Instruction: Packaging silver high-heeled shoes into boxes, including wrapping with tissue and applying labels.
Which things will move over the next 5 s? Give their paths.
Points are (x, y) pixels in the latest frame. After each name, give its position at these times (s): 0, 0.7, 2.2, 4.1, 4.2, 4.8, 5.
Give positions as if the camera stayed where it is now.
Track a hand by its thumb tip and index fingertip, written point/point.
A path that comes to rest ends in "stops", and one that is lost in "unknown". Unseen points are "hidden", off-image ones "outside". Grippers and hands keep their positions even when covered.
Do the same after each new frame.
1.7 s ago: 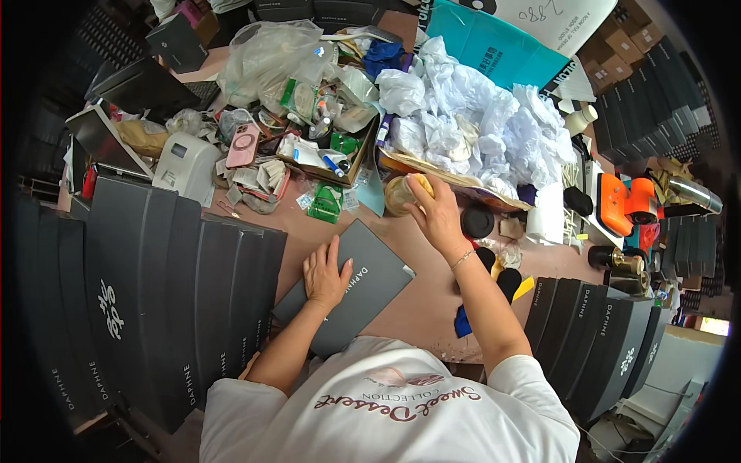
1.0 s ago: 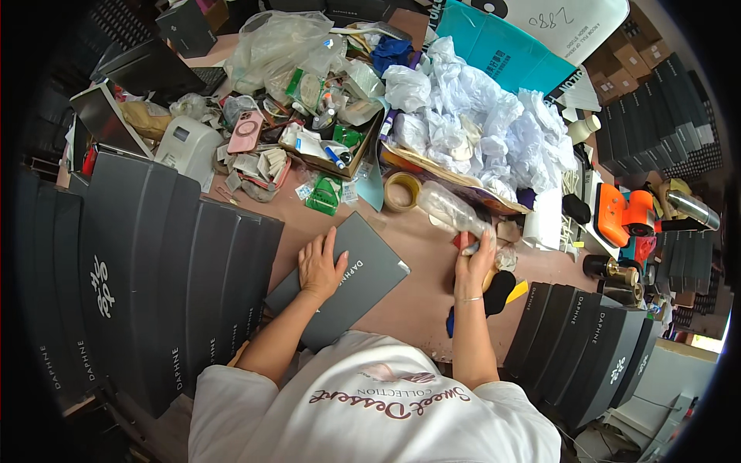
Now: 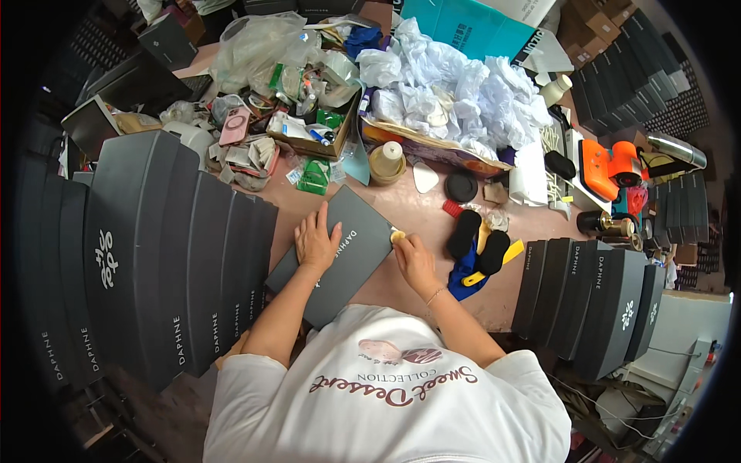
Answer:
small yellow sponge: (397, 236) (399, 232) (427, 208) stops
right hand: (395, 245)/(396, 242) (397, 243)/(398, 237) (397, 226)/(399, 222) (398, 228)/(402, 227) (398, 227)/(401, 227) (397, 227)/(401, 225) (403, 229)/(406, 227)

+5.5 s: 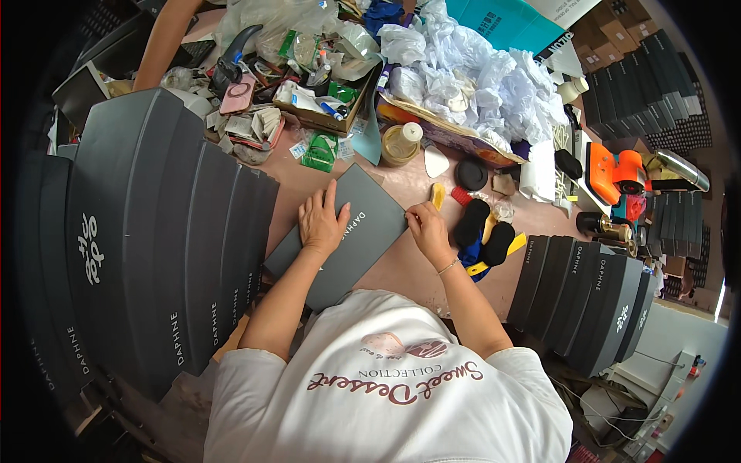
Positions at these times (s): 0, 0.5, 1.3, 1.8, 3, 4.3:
small white sticker: hidden (406, 216) (412, 219) (412, 219) (412, 221) (413, 232)
right hand: (410, 217)/(412, 213) (408, 220)/(414, 217) (411, 224)/(412, 221) (410, 222)/(413, 219) (412, 225)/(414, 220) (417, 228)/(411, 235)

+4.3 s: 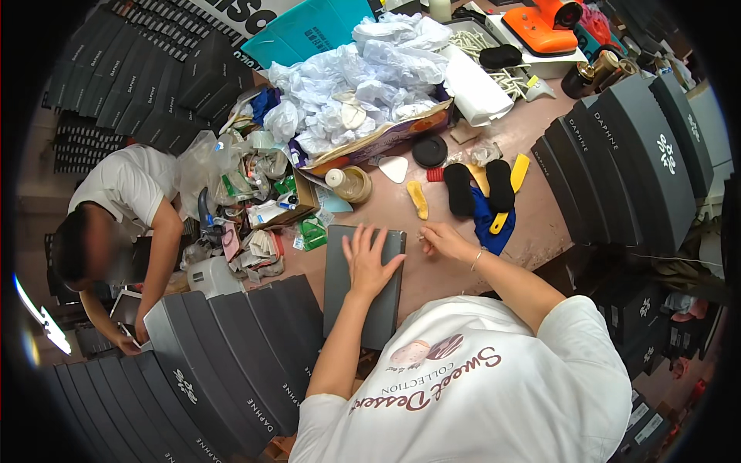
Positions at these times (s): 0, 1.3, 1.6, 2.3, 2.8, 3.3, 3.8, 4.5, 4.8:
small white sticker: (420, 237) (436, 262) (439, 248) (502, 310) (494, 330) hidden hidden (526, 313) (551, 312)
left hand: (395, 255)/(380, 231) (391, 232)/(386, 228) (367, 216)/(367, 216) (380, 223)/(375, 217) (371, 206)/(374, 206) (382, 223)/(382, 221) (382, 223)/(377, 215) (462, 273)/(463, 272) (550, 313)/(552, 305)
right hand: (420, 232)/(422, 240) (437, 252)/(434, 261) (437, 237)/(435, 247) (505, 304)/(501, 310) (497, 327)/(494, 332) (520, 330)/(519, 333) (518, 338)/(518, 340) (534, 312)/(526, 313) (556, 309)/(551, 310)

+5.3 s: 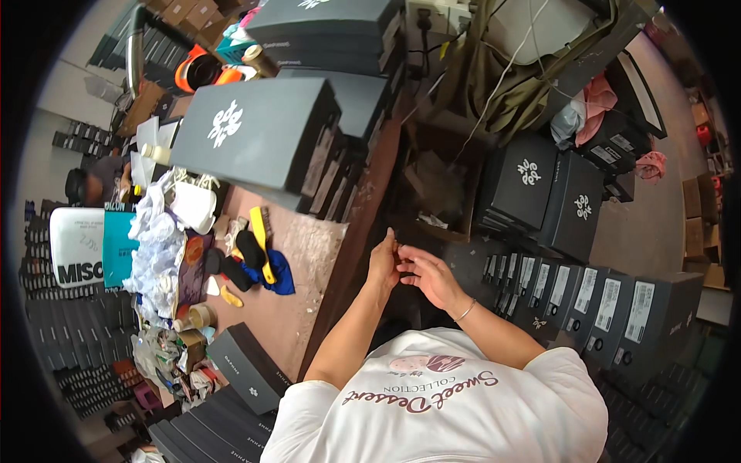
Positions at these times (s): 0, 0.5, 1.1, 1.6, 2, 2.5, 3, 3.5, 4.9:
small white sticker: (396, 260) (446, 209) hidden hidden hidden hidden hidden hidden hidden
left hand: (392, 231)/(396, 243) (426, 202)/(428, 203) (409, 194)/(429, 200) (409, 199)/(420, 210) (414, 194)/(429, 195) (376, 225)/(383, 227) (295, 337)/(300, 337) (281, 337)/(290, 322) (278, 391)/(270, 393)
right hand: (416, 260)/(403, 250) (434, 222)/(427, 206) (429, 229)/(426, 210) (427, 240)/(420, 215) (435, 227)/(431, 197) (395, 257)/(381, 238) (248, 346)/(239, 341) (303, 320)/(303, 307) (223, 227)/(226, 224)

